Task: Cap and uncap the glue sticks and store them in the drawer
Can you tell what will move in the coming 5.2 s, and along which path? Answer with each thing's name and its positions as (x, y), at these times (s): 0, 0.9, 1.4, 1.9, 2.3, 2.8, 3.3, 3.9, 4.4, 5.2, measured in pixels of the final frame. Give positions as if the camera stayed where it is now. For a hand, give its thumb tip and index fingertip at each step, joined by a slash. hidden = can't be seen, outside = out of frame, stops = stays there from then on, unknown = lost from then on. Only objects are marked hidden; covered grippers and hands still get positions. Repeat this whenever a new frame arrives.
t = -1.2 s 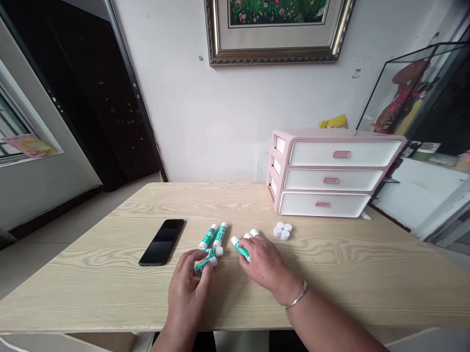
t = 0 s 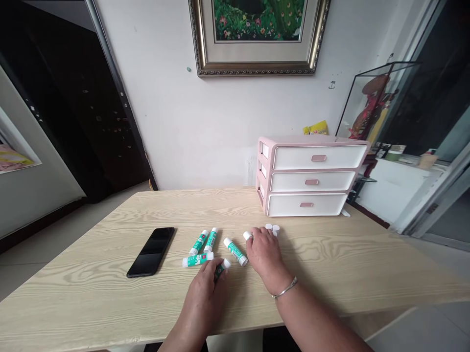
green and white glue stick: (248, 237) (233, 244) stops
green and white glue stick: (220, 269) (227, 256) (218, 259) (219, 257) (220, 257) (222, 257) (225, 257) (220, 266) (210, 268) (206, 267)
white glue stick cap: hidden hidden (263, 232) (262, 231) (259, 229) (239, 233) (230, 242) (225, 251) (212, 253) (206, 254)
left hand: (227, 270)/(228, 262) (234, 253)/(234, 251) (226, 254)/(226, 250) (227, 255)/(225, 246) (228, 254)/(228, 248) (229, 257)/(229, 249) (229, 263)/(232, 254) (222, 254)/(228, 265) (212, 249)/(215, 276) (206, 247)/(211, 274)
right hand: (253, 238)/(251, 238) (261, 233)/(257, 228) (265, 235)/(265, 235) (263, 233)/(263, 234) (260, 230)/(258, 228) (242, 234)/(239, 230) (236, 242)/(231, 239) (230, 254)/(226, 249) (258, 225)/(256, 225) (250, 239)/(245, 238)

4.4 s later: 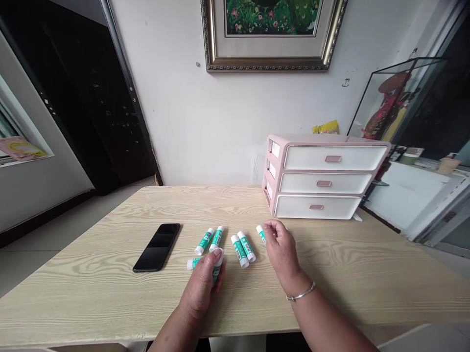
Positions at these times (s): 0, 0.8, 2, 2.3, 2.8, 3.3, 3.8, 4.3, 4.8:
green and white glue stick: (239, 251) (239, 251) (239, 251) (239, 251) (226, 248) stops
green and white glue stick: (262, 235) (250, 238) (243, 242) stops
green and white glue stick: (217, 268) (212, 267) (231, 256) (250, 235) (254, 242) (250, 246) stops
green and white glue stick: (194, 263) (194, 263) (194, 263) (194, 263) (194, 263) (194, 263) (212, 264) (209, 265) (229, 224)
white glue stick cap: (219, 252) (213, 253) (231, 240) (252, 223) (249, 233) stops
white glue stick cap: (281, 240) (281, 240) (281, 240) (281, 240) (281, 240) (281, 240) (272, 235) (263, 231) (244, 211)
left hand: (219, 248)/(222, 277) (213, 246)/(217, 274) (228, 255)/(238, 235) (225, 259)/(233, 241) (220, 251)/(224, 245) (228, 260)/(231, 250) (206, 269)/(214, 256) (210, 265)/(213, 258) (234, 221)/(235, 219)
right hand: (266, 226)/(263, 226) (257, 240)/(252, 238) (228, 261)/(235, 264) (246, 237)/(247, 238) (254, 240)/(255, 245) (256, 237)/(255, 242) (275, 240)/(273, 234) (261, 232)/(258, 227) (247, 210)/(244, 206)

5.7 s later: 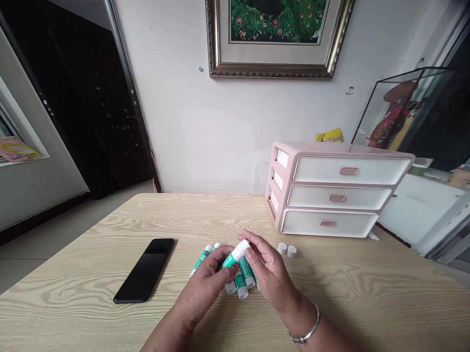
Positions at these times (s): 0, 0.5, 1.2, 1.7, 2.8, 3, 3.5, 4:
green and white glue stick: (233, 257) (230, 259) (216, 265) (210, 270) (214, 259) (216, 269) (222, 294) (227, 295)
white glue stick cap: (243, 246) (237, 252) (219, 248) (213, 255) (218, 252) (217, 263) (219, 274) (224, 274)
left hand: (238, 268)/(242, 256) (237, 269)/(241, 257) (215, 247)/(225, 272) (209, 242)/(218, 278) (219, 258)/(215, 264) (216, 270)/(214, 260) (222, 277)/(218, 266) (210, 262)/(207, 257)
right hand: (248, 250)/(242, 233) (241, 262)/(234, 239) (251, 253)/(249, 234) (248, 248)/(244, 238) (283, 238)/(283, 233) (284, 241)/(283, 235) (288, 250)/(281, 246) (284, 252)/(275, 242)

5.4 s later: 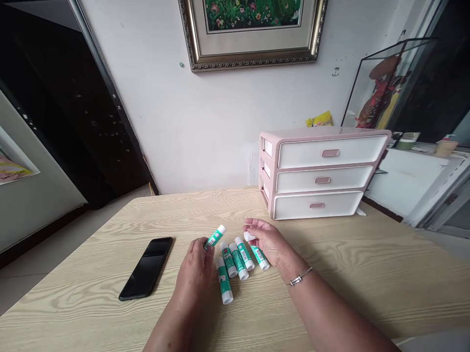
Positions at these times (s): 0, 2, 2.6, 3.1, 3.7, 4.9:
green and white glue stick: (199, 246) (199, 246) (199, 246) (199, 246) (203, 249) (213, 246)
green and white glue stick: (214, 239) (199, 262) (206, 253) (212, 259) (212, 273) (212, 273)
white glue stick cap: (248, 236) (199, 248) (211, 247) (214, 254) stops
white glue stick cap: hidden hidden hidden hidden (264, 230) (232, 236)
left hand: (212, 247)/(213, 242) (201, 243)/(205, 265) (214, 245)/(207, 263) (215, 257)/(210, 263) (206, 250)/(202, 245) (227, 253)/(230, 252)
right hand: (246, 229)/(245, 221) (248, 229)/(247, 217) (264, 219)/(262, 212) (271, 234)/(266, 229) (266, 232)/(261, 227) (236, 235)/(232, 228)

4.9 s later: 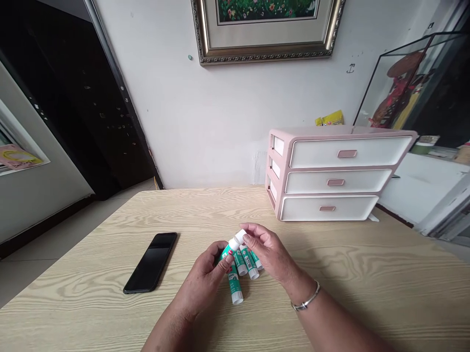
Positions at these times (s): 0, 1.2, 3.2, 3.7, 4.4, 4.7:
green and white glue stick: (228, 250) (207, 266) (210, 257) stops
white glue stick cap: (241, 237) (211, 249) (214, 248) stops
white drawer with pink handle: (328, 208) (328, 208) (328, 208) (327, 210) (334, 217) (348, 235)
left hand: (234, 253)/(236, 252) (208, 242)/(217, 269) (215, 246)/(208, 264) stops

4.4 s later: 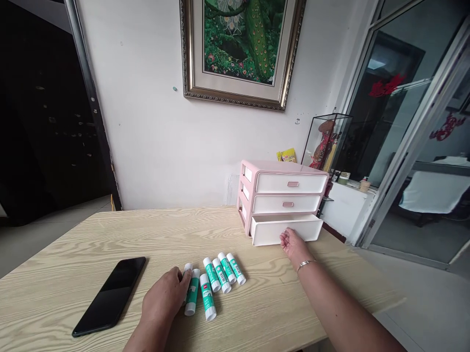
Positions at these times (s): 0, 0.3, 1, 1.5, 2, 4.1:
green and white glue stick: (221, 276) (221, 276) (221, 276) (220, 269) (221, 266) hidden
white drawer with pink handle: (288, 232) (296, 244) stops
right hand: (285, 227)/(283, 230) (292, 237)/(294, 244) (232, 273)/(235, 257) (225, 281)/(221, 260) (229, 277)/(228, 263) (261, 216)/(263, 213)

